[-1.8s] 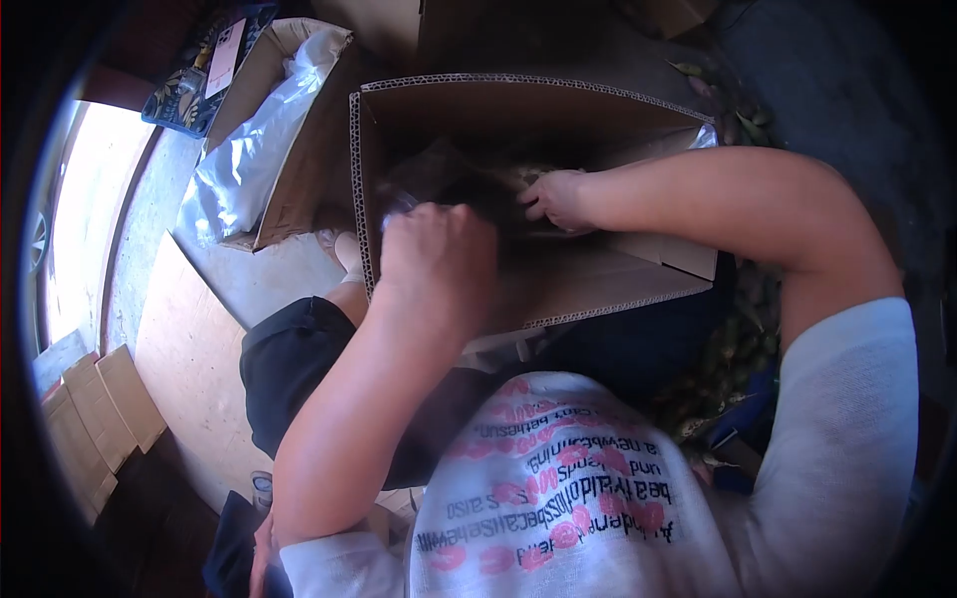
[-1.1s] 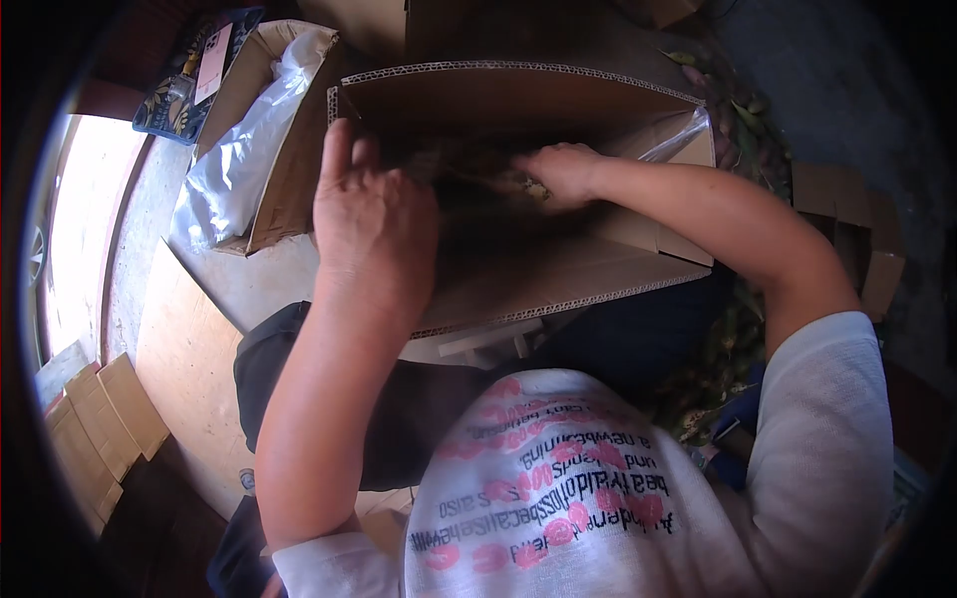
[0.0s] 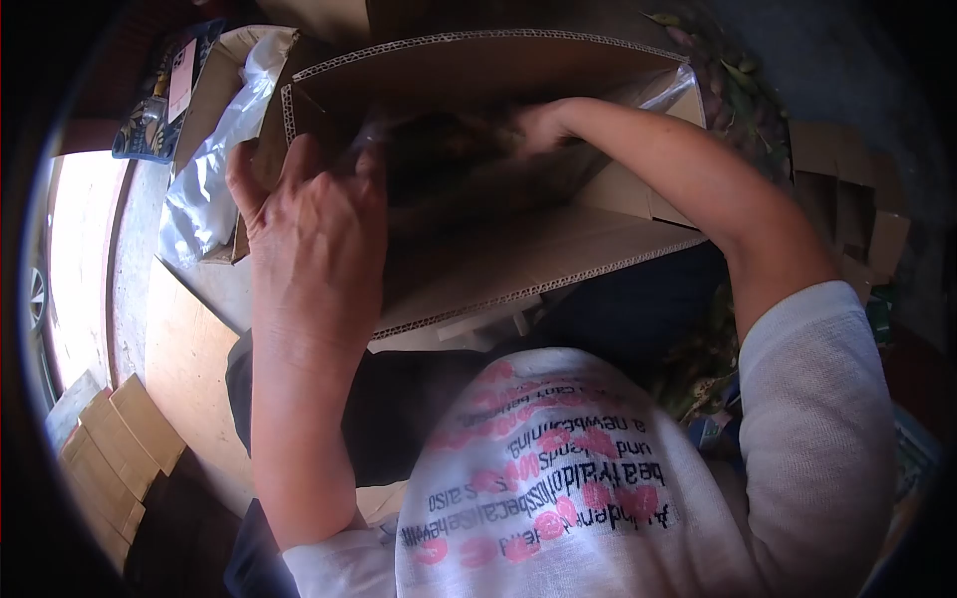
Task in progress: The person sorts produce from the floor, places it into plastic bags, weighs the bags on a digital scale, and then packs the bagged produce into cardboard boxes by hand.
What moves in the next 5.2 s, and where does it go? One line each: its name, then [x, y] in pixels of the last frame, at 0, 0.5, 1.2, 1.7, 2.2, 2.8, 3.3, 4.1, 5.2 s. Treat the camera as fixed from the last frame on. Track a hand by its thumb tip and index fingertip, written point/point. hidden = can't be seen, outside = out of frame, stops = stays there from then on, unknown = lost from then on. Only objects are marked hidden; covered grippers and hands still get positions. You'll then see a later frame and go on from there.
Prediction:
clear plastic liner bag: [464, 157] [638, 212] [683, 299] [683, 299] [683, 299] [683, 299] [683, 299] [502, 166] [470, 183]
green radish: hidden hidden [623, 421] [616, 419] [717, 375] [727, 345] [739, 346] [775, 99] [493, 161]
left hand: [348, 212]/[368, 147] [346, 233]/[332, 210] [372, 208]/[364, 167] [648, 283]/[668, 230] [757, 346]/[759, 324] [737, 313]/[715, 304] [762, 321]/[753, 302] [498, 220]/[493, 225] [478, 245]/[482, 246]
right hand: [512, 172]/[509, 117] [819, 294]/[824, 254] [639, 427]/[646, 417] [610, 429]/[621, 406] [724, 386]/[715, 359] [716, 365]/[747, 336] [740, 357]/[731, 328] [801, 182]/[768, 41] [541, 192]/[518, 186]

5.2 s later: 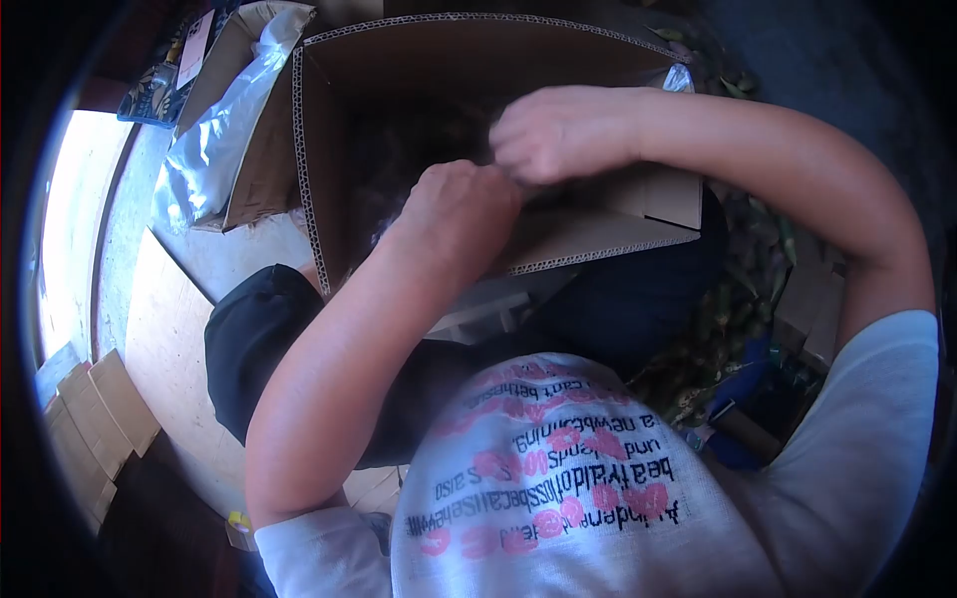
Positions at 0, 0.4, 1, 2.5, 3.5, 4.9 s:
clear plastic liner bag: [471, 157] [469, 155] [448, 148] [513, 159] stops
green radish: [495, 138] [451, 158] [423, 167] hidden hidden hidden
stubby green radish: hidden hidden hidden [594, 430] [665, 381] [751, 319]
left hand: [475, 215]/[479, 218] [403, 208]/[400, 214] [366, 165]/[363, 181] [349, 109]/[369, 56] [763, 303]/[786, 288] [759, 281]/[745, 296]
right hand: [541, 171]/[518, 164] [511, 206]/[488, 184] [411, 185]/[395, 167] [595, 459]/[605, 441] [685, 397]/[676, 383] [741, 346]/[765, 306]

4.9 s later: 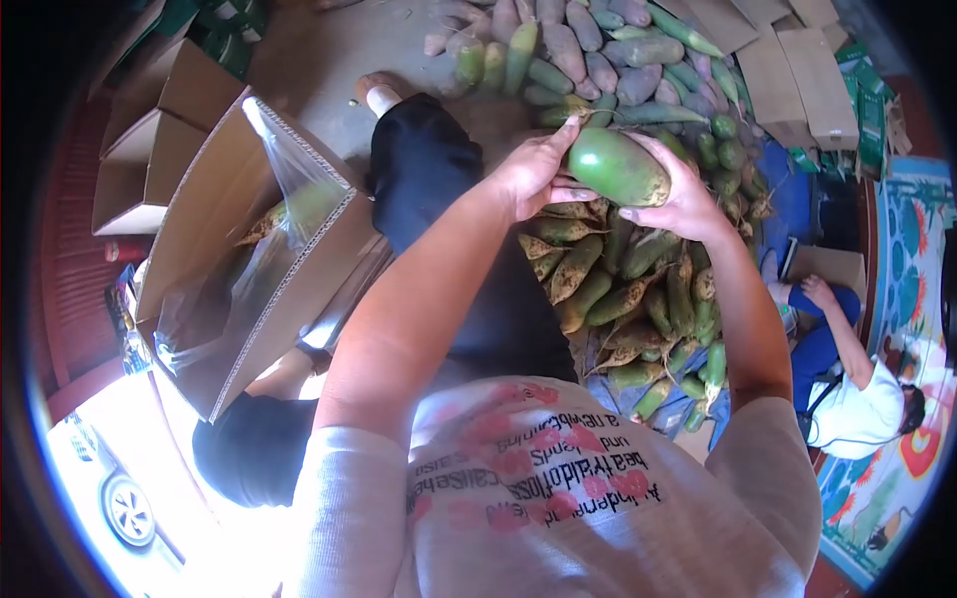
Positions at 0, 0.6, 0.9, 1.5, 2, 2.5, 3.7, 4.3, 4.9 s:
clear plastic liner bag: [247, 262] [247, 262] [247, 262] [225, 298] [217, 302] [261, 282] stops
stubby green radish: [618, 167] [608, 215] [657, 126] [168, 266] [258, 302] hidden hidden hidden hidden
green radish with rough crown: hidden hidden hidden hidden hidden hidden [604, 314] [593, 317] [627, 235]
left hand: [576, 119]/[596, 147] [613, 98]/[610, 96] [493, 87]/[481, 27] [232, 358]/[239, 356] [223, 360]/[232, 357] [211, 356]/[206, 328] [107, 379]/[98, 375] [104, 344]/[87, 324] [575, 167]/[550, 150]
right hand: [625, 215]/[625, 136] [633, 245]/[620, 186] [668, 165]/[679, 112] [180, 259]/[154, 246] [271, 294]/[243, 299] outside [647, 272]/[645, 263] [591, 318]/[606, 304] [648, 236]/[601, 208]

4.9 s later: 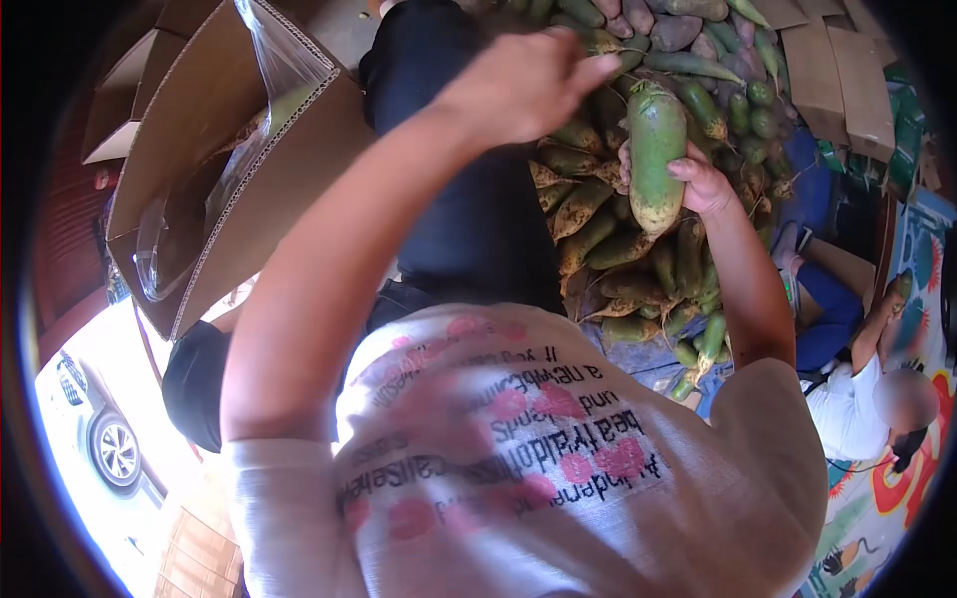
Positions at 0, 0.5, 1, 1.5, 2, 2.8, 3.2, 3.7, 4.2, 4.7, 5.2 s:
green radish with rough crown: [656, 157] [656, 156] [649, 143] [633, 129] [644, 132] [582, 105] [516, 33] outside outside hidden hidden
left hand: [606, 66]/[577, 51] [673, 80]/[645, 110] [648, 156]/[629, 114] [612, 151]/[618, 96] [630, 151]/[629, 98] [144, 80]/[147, 40] [153, 237]/[153, 232] [154, 227]/[146, 204] [157, 236]/[153, 210] [158, 223]/[151, 204] [158, 223]/[154, 207]
right hand: [678, 167]/[626, 132] [682, 188]/[618, 136] [632, 190]/[636, 99] [611, 167]/[633, 86] [621, 177]/[641, 95] [573, 103]/[578, 86] [503, 30]/[523, 22] outside outside [641, 149]/[648, 143] [624, 265]/[616, 235]

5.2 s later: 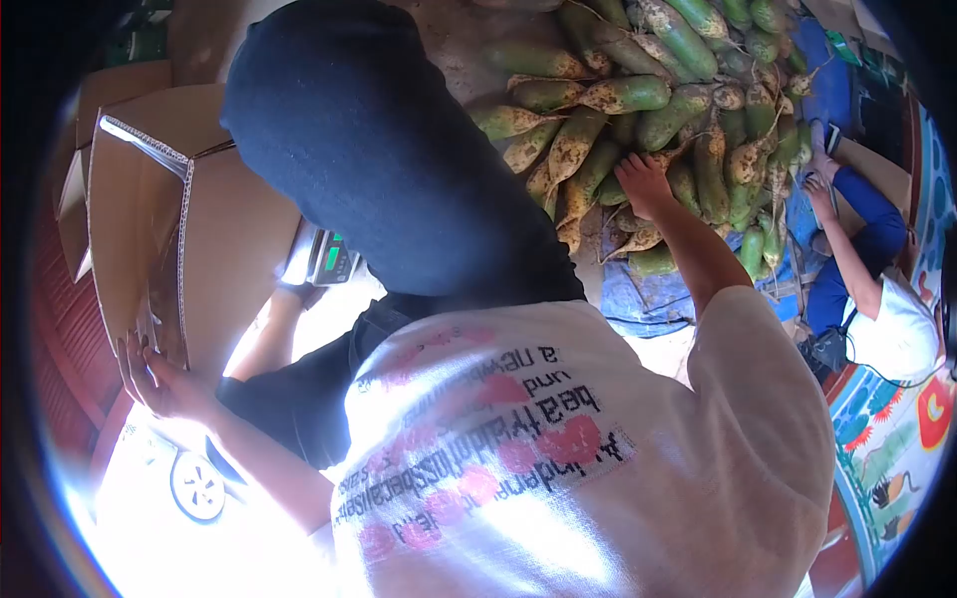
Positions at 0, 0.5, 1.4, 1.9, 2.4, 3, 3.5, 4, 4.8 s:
open cardboard box: [191, 224] [191, 224] [191, 224] [191, 224] [191, 224] [191, 224] [191, 224] [216, 302] [160, 291]
clear plastic liner bag: [154, 277] [154, 277] [154, 277] [154, 277] [154, 277] [172, 280] [166, 308] stops
curved long-rooted green radish: [592, 173] [592, 173] [617, 175] [700, 111] [663, 39] hidden [184, 247] hidden hidden
left hand: [141, 349]/[132, 336] [141, 356]/[132, 341] [145, 134]/[161, 45] outside/[665, 2] outside [169, 343]/[167, 336] [169, 368]/[178, 364] [120, 382]/[109, 374] [137, 375]/[117, 388]
right hand: [637, 198]/[622, 166] [563, 194]/[598, 197] [631, 206]/[622, 201] [747, 234]/[679, 157] [655, 95]/[680, 45] unknown

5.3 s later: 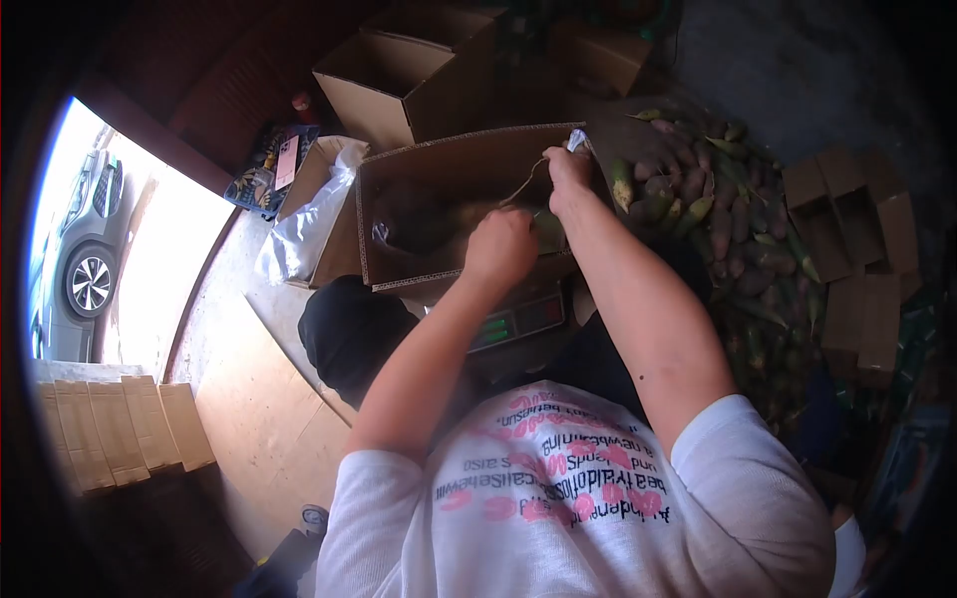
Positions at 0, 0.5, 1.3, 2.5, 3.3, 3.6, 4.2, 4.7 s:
open cardboard box: [471, 206] [471, 206] [471, 206] [471, 206] [471, 206] [471, 206] [478, 207] [352, 168]
clear plastic liner bag: [471, 221] [484, 219] [487, 226] [488, 236] [492, 232] [492, 241] [484, 235] hidden
left hand: [531, 233]/[523, 224] [386, 208]/[381, 204] [459, 204]/[468, 198] [447, 199]/[458, 189] [481, 196]/[480, 194] [456, 215]/[452, 213] [373, 218]/[355, 226] [192, 203]/[199, 200]
right hand: [550, 152]/[554, 145] [541, 182]/[519, 173] [491, 201]/[469, 178] [513, 177]/[505, 178] [492, 202]/[478, 196] [523, 220]/[502, 223] [599, 194]/[612, 197] [516, 14]/[537, 11]

